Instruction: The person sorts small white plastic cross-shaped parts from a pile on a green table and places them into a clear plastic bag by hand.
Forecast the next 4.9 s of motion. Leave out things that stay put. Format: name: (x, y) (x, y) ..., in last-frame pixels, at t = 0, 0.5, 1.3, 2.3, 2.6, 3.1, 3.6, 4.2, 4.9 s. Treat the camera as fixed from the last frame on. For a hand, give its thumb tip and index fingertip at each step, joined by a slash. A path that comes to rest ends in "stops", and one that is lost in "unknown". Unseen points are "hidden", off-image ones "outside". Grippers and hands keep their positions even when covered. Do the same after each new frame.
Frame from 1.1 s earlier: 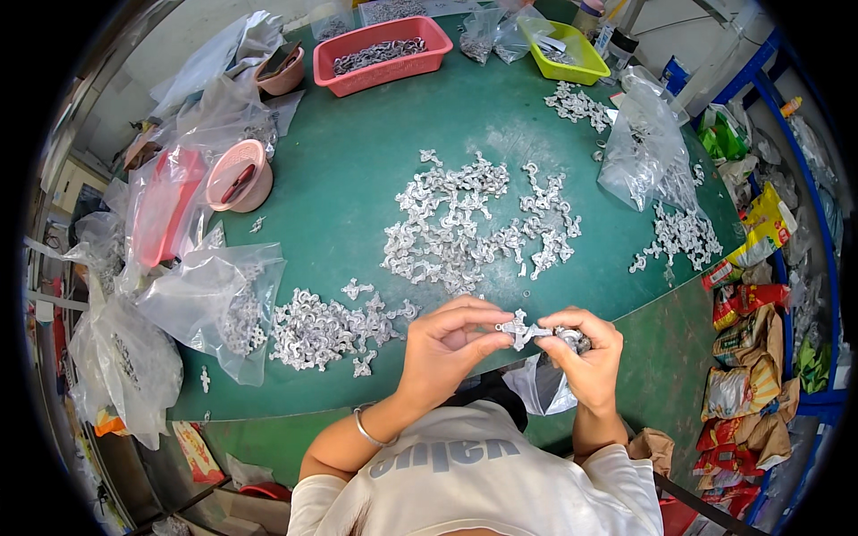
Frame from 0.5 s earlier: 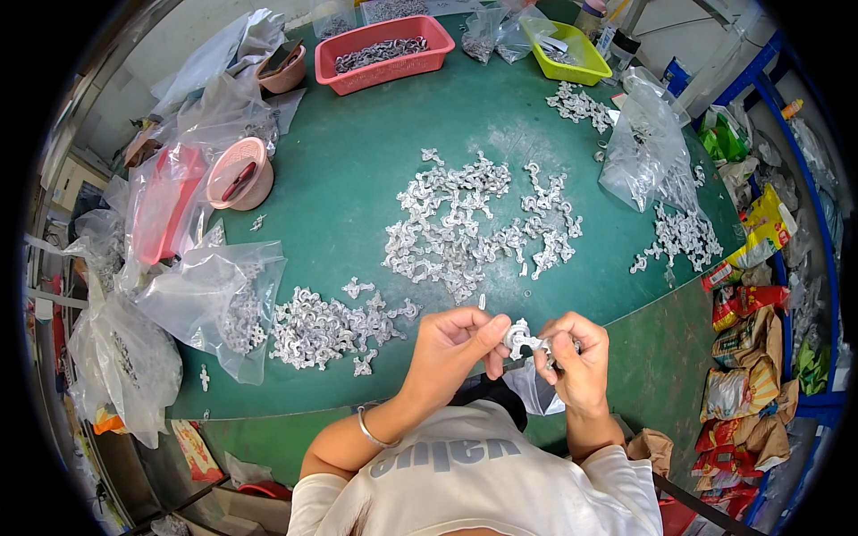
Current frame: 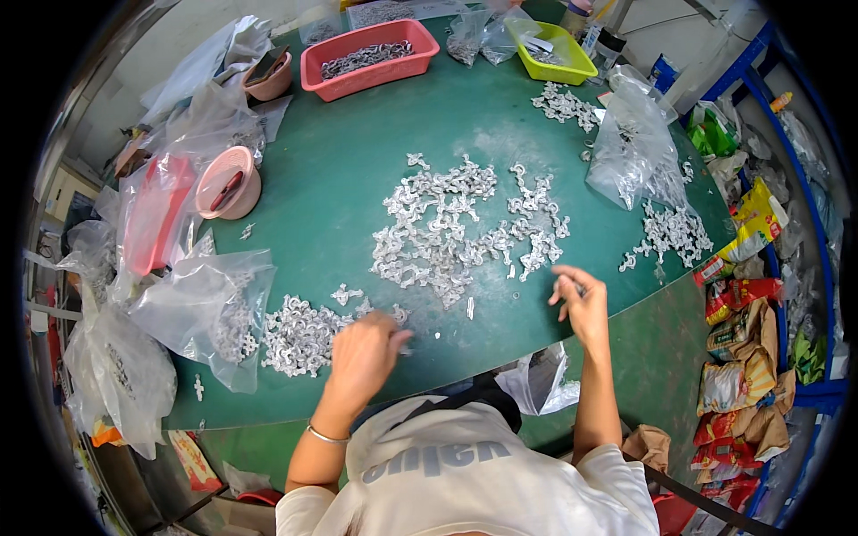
white cross-shaped part: (551, 251) (557, 256) (502, 344) (512, 364) (512, 368) (521, 368) (640, 257) hidden hidden
white cross-shaped part: (531, 263) (531, 263) (531, 263) (531, 263) (531, 263) (531, 263) (531, 263) (531, 263) (530, 324)
small bunch of grey parts: hidden hidden (550, 348) (568, 359) (568, 359) (568, 364) hidden hidden (578, 328)
left hand: (407, 335)/(393, 339) (406, 336)/(401, 318) (475, 336)/(485, 318) (480, 371)/(483, 350) (481, 375)/(483, 355) (483, 373)/(485, 352) (478, 362)/(488, 331) (481, 361)/(489, 335) (503, 341)/(510, 308)
right hand: (556, 280)/(551, 276) (558, 265)/(568, 251) (516, 348)/(519, 319) (529, 356)/(534, 341) (530, 356)/(534, 341) (531, 354)/(532, 340) (639, 254)/(643, 247) (554, 271)/(559, 265) (552, 316)/(546, 325)

